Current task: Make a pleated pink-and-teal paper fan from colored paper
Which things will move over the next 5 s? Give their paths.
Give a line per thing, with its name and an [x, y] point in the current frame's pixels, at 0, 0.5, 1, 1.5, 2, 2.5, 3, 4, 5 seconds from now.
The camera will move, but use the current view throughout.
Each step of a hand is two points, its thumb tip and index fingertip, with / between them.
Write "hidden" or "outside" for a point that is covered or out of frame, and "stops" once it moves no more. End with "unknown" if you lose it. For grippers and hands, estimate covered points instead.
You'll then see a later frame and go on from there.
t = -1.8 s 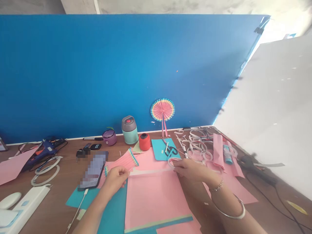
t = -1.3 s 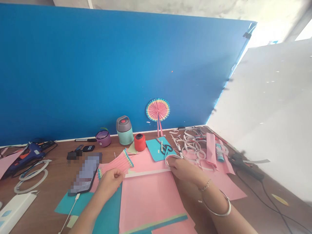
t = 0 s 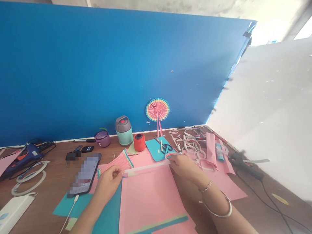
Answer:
white double-sided tape roll: [172, 157] [168, 146] hidden hidden hidden hidden hidden hidden hidden
white double-sided tape strip: [146, 168] [143, 160] [138, 157] [139, 154] [146, 172] [145, 174] [145, 174] [146, 175] [146, 177]
left hand: [124, 171]/[123, 176] [117, 174]/[118, 175] [105, 152]/[107, 152] [109, 149]/[109, 150] [122, 176]/[120, 178] [123, 178]/[121, 181] [123, 178]/[121, 181] [122, 180]/[122, 183] [122, 182]/[120, 186]
right hand: [175, 162]/[176, 167] [171, 148]/[169, 156] [172, 148]/[167, 142] [168, 157]/[169, 157] [172, 169]/[172, 171] [170, 171]/[170, 172] [171, 171]/[171, 171] [173, 172]/[173, 170] [173, 172]/[172, 174]

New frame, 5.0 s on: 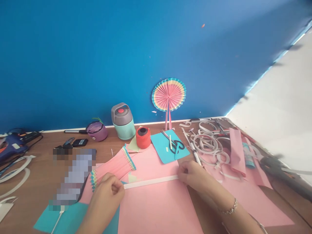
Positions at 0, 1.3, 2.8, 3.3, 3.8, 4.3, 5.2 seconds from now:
pink paper sheet with teal and yellow border: [157, 218] [157, 218] [156, 213] [157, 213] [158, 222] [160, 221] [160, 206]
white double-sided tape strip: [151, 181] [151, 181] [150, 177] [154, 175] [150, 180] [153, 179] [153, 168]
left hand: [121, 188]/[119, 194] [118, 188]/[119, 193] [118, 186]/[121, 188] [127, 182]/[123, 183] [131, 182]/[126, 164] [132, 182]/[133, 186] [127, 174]/[126, 185]
right hand: [184, 177]/[183, 179] [184, 178]/[182, 180] [182, 174]/[177, 170] [176, 176]/[170, 168] [171, 183]/[168, 179] [176, 179]/[179, 180] [181, 163]/[181, 166]

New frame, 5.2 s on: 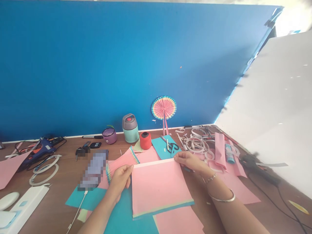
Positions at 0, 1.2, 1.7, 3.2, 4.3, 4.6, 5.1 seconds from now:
pink paper sheet with teal and yellow border: [158, 187] [158, 188] [161, 188] [168, 200] [170, 201] [172, 202] [172, 203]
white double-sided tape strip: [154, 162] [154, 164] [156, 165] [165, 169] [167, 169] stops
left hand: [134, 165]/[133, 175] [135, 165]/[134, 171] [142, 169]/[141, 173] [148, 178]/[149, 182] [147, 176]/[146, 183] [147, 176]/[148, 184] [147, 178]/[148, 185]
right hand: [175, 159]/[176, 163] [177, 163]/[181, 168] [162, 162]/[159, 164] [153, 175]/[148, 177] [154, 172]/[150, 172] [153, 174]/[150, 177] [153, 175]/[150, 180]

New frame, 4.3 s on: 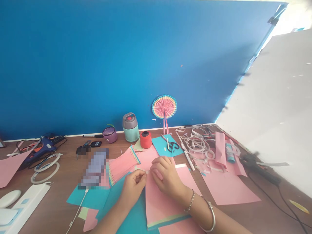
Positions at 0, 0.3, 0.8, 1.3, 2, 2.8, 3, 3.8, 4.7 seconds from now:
white double-sided tape strip: [167, 168] [168, 169] [168, 170] [169, 170] [170, 170] [170, 170] [167, 166] [192, 156] hidden
left hand: [147, 175]/[147, 182] [147, 175]/[148, 182] [147, 177]/[149, 183] [148, 178]/[150, 184] [148, 178]/[150, 183] [148, 178]/[150, 184] [148, 175]/[147, 182] [139, 176]/[137, 184] [141, 180]/[139, 179]
right hand: [154, 171]/[150, 171] [153, 173]/[150, 176] [153, 174]/[150, 178] [153, 175]/[150, 180] [153, 176]/[150, 180] [153, 176]/[150, 179] [160, 165]/[160, 168] [188, 144]/[186, 136] [178, 160]/[172, 162]

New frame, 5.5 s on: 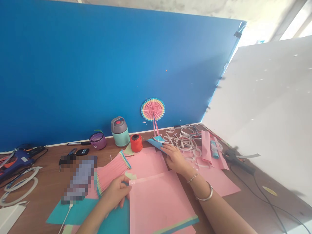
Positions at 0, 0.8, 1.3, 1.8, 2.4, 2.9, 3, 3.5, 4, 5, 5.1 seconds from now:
pink paper sheet with teal and yellow border: [159, 203] [160, 205] [161, 206] [164, 220] [161, 213] [162, 208] stops
small teal paper square: [156, 143] [151, 157] [151, 157] [155, 152] [153, 159] stops
black-handled scissors: [159, 140] [159, 140] [159, 140] [159, 140] [159, 140] [161, 151] stops
left hand: [133, 186]/[131, 186] [134, 187]/[131, 188] [135, 187]/[128, 192] [132, 202]/[130, 201] [135, 193]/[130, 196] [135, 190]/[128, 194] [135, 190]/[129, 194] [136, 190]/[130, 194] [138, 191]/[132, 194] [137, 190]/[134, 188] [137, 190]/[134, 186]
right hand: [171, 158]/[159, 149] [162, 177]/[158, 181] [159, 178]/[153, 182] [167, 158]/[159, 156] [160, 167]/[153, 169] [166, 156]/[167, 154] [167, 155]/[167, 154] [169, 153]/[168, 156] [168, 151]/[166, 153] [166, 151]/[165, 149] [164, 152]/[163, 148]

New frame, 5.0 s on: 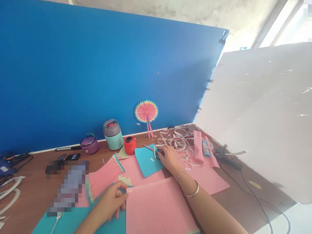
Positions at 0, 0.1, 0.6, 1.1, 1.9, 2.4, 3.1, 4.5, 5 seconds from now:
small teal paper square: [149, 160] [149, 160] [149, 160] [151, 160] [144, 156] [135, 163] [131, 160] [141, 167] [125, 158]
black-handled scissors: [155, 151] [155, 151] [154, 151] [163, 141] [166, 146] [164, 150] [166, 155] [156, 153] [152, 158]
left hand: [131, 194]/[128, 192] [131, 194]/[128, 190] [128, 184]/[128, 181] [138, 185]/[147, 173] [132, 162]/[135, 161] [119, 170]/[119, 169] [118, 180]/[119, 174] [128, 170]/[128, 175] [115, 165]/[115, 168]
right hand: [160, 152]/[159, 150] [158, 153]/[157, 150] [159, 157]/[155, 151] [167, 144]/[166, 140] [170, 141]/[164, 142] [168, 142]/[163, 144] [161, 149]/[157, 150] [152, 162]/[152, 161] [156, 164]/[149, 155]

